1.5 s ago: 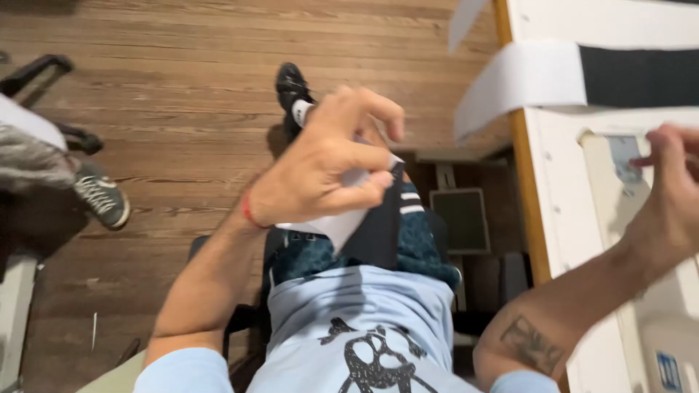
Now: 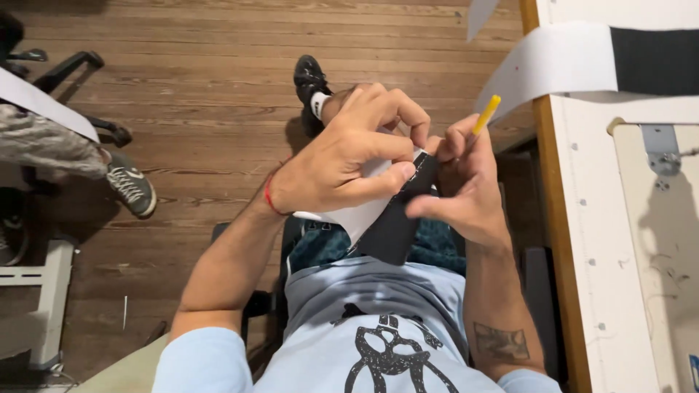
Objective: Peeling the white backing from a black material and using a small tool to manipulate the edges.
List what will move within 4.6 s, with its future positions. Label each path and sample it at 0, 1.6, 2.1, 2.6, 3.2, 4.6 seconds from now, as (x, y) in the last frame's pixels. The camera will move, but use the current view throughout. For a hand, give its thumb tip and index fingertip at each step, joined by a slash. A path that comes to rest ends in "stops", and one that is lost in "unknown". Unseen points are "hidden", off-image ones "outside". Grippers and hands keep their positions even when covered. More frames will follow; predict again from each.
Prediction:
black and white fabric strip: (391, 218) (401, 147) (369, 179) (421, 186) (399, 210) (373, 185)
yellow seam ripper: (485, 116) (475, 103) (422, 93) (450, 168) (501, 310) (498, 167)
left hand: (413, 164)/(408, 178) (431, 247)/(443, 224) unknown
right hand: (411, 212)/(456, 156) (408, 159)/(459, 129) (374, 152)/(408, 117) (472, 117)/(473, 104) (455, 205)/(490, 263) (390, 157)/(446, 181)

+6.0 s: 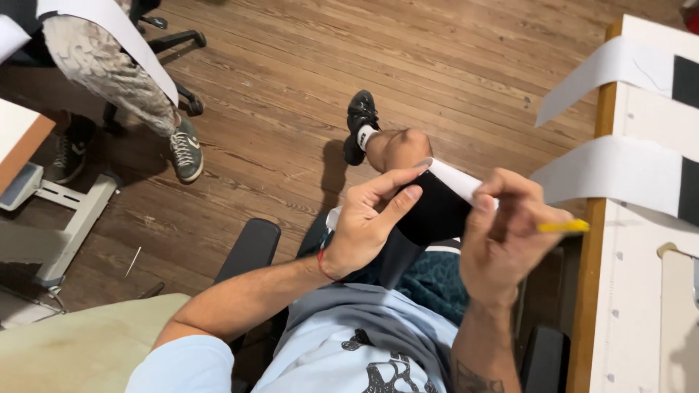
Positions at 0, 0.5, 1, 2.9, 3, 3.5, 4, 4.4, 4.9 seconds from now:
black and white fabric strip: (435, 207) (429, 192) (431, 201) (443, 218) (451, 225) (438, 238) (452, 236) (448, 228) (448, 227)
yellow seam ripper: (561, 227) (594, 229) (585, 230) hidden hidden (551, 282) (601, 293) (672, 305) (577, 292)
left hand: (415, 190)/(427, 168) (387, 165)/(393, 144) (390, 175)/(397, 156) (416, 201)/(423, 174) (425, 210)/(434, 188) (438, 230)/(450, 217) (433, 220)/(444, 205) (419, 203)/(427, 187) (415, 199)/(422, 183)
right hand: (483, 190)/(507, 206) (506, 202)/(599, 205) (482, 205)/(540, 220) unknown

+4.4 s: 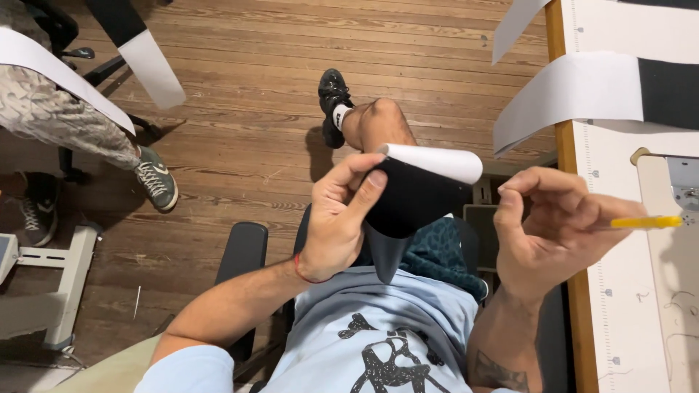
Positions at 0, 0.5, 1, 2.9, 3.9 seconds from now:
black and white fabric strip: (415, 196) (413, 197) (408, 191) (224, 73) (446, 162)
yellow seam ripper: (644, 223) (552, 231) (677, 215) (584, 58) (660, 109)
left hand: (380, 178)/(385, 160) (375, 176)/(378, 157) (366, 169)/(370, 151) outside (440, 138)/(429, 94)
right hand: (509, 183)/(574, 211) (458, 188)/(508, 218) (589, 181)/(615, 190) (469, 51)/(495, 45) (530, 135)/(588, 106)

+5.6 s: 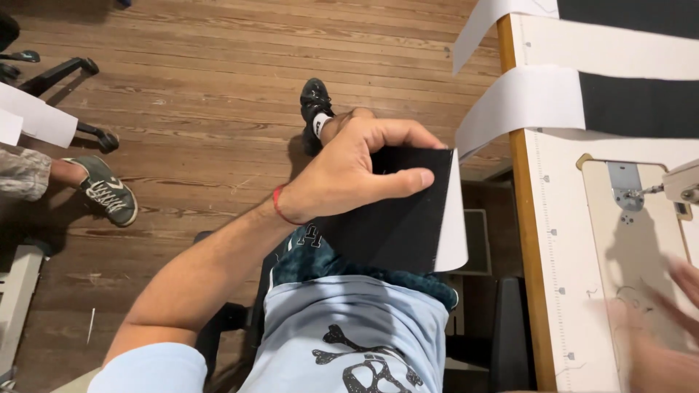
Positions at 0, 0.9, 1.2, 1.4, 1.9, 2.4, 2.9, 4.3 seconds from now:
black and white fabric strip: (399, 224) (399, 229) (372, 210) (364, 211) (361, 212) (376, 228) (375, 197) (381, 172)
yellow seam ripper: hidden (471, 127) (460, 105) (427, 78) (467, 150) (435, 149) (497, 167) (514, 190)
left hand: (434, 179)/(453, 154) (398, 206)/(405, 199) (360, 170)/(368, 165) (372, 194)/(381, 175) (369, 184)/(367, 174) (369, 197)/(373, 198) (392, 206)/(374, 196) (384, 205)/(396, 192)
right hand: (555, 314)/outside (433, 221)/(452, 174) (442, 195)/(457, 152) (393, 151)/(401, 108) (384, 182)/(430, 170) (397, 197)/(422, 183) (405, 194)/(459, 191) (406, 219)/(470, 209)

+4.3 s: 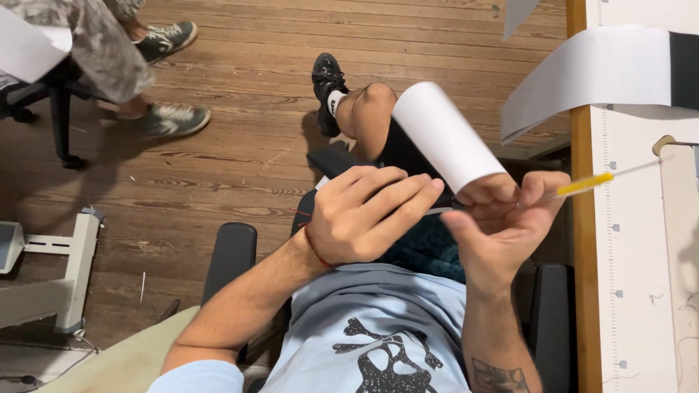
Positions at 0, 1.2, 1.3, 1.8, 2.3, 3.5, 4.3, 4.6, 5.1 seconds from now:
black and white fabric strip: (421, 158) (424, 256) (426, 257) (429, 259) (441, 255) (448, 258) (446, 269) stops
yellow seam ripper: (584, 184) (570, 149) (554, 146) (566, 163) (579, 165) (511, 230) (471, 293) (467, 292) (463, 287)
left hand: (424, 199)/(438, 184) (438, 215)/(443, 206) (437, 215)/(441, 208) (436, 214)/(443, 218) (438, 220)/(447, 217) (450, 229)/(448, 226) (443, 242)/(444, 238) (442, 242)/(441, 239) (444, 240)/(447, 241)
right hand: (447, 212)/(524, 203) (461, 204)/(521, 191) (463, 204)/(512, 188) (460, 218)/(514, 205) (467, 220)/(523, 201) (473, 230)/(486, 262) (485, 308)/(470, 319) (485, 301)/(466, 321) (472, 296)/(460, 315)

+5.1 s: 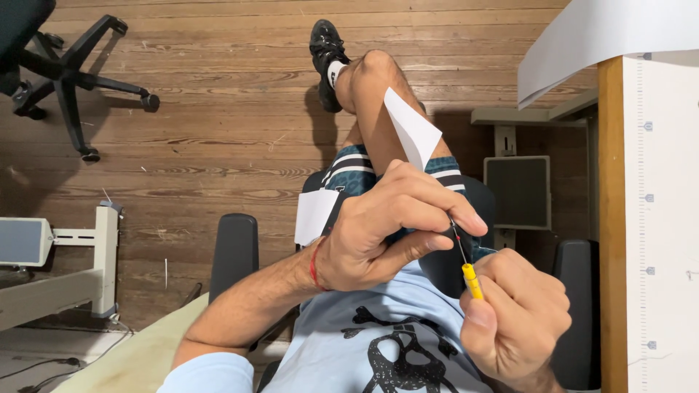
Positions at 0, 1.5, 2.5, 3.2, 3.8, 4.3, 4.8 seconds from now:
black and white fabric strip: (446, 267) (455, 252) (456, 258) (456, 232) (456, 237) (454, 269) (456, 257)
yellow seam ripper: (472, 282) (609, 231) (626, 169) (650, 248) (502, 272) (586, 178) (542, 299)
left hand: (446, 236)/(449, 237) (457, 222)/(460, 210) (463, 242)/(455, 211) (452, 208)/(447, 208) (458, 211)/(450, 204) (455, 258)/(456, 248) (450, 245)/(449, 233)
right hand: (480, 294)/(470, 310) (455, 238)/(549, 247) (476, 210)/(557, 203) (576, 244)/(575, 242) (497, 277)/(470, 288) (477, 235)/(533, 218) (524, 313)/(510, 303)

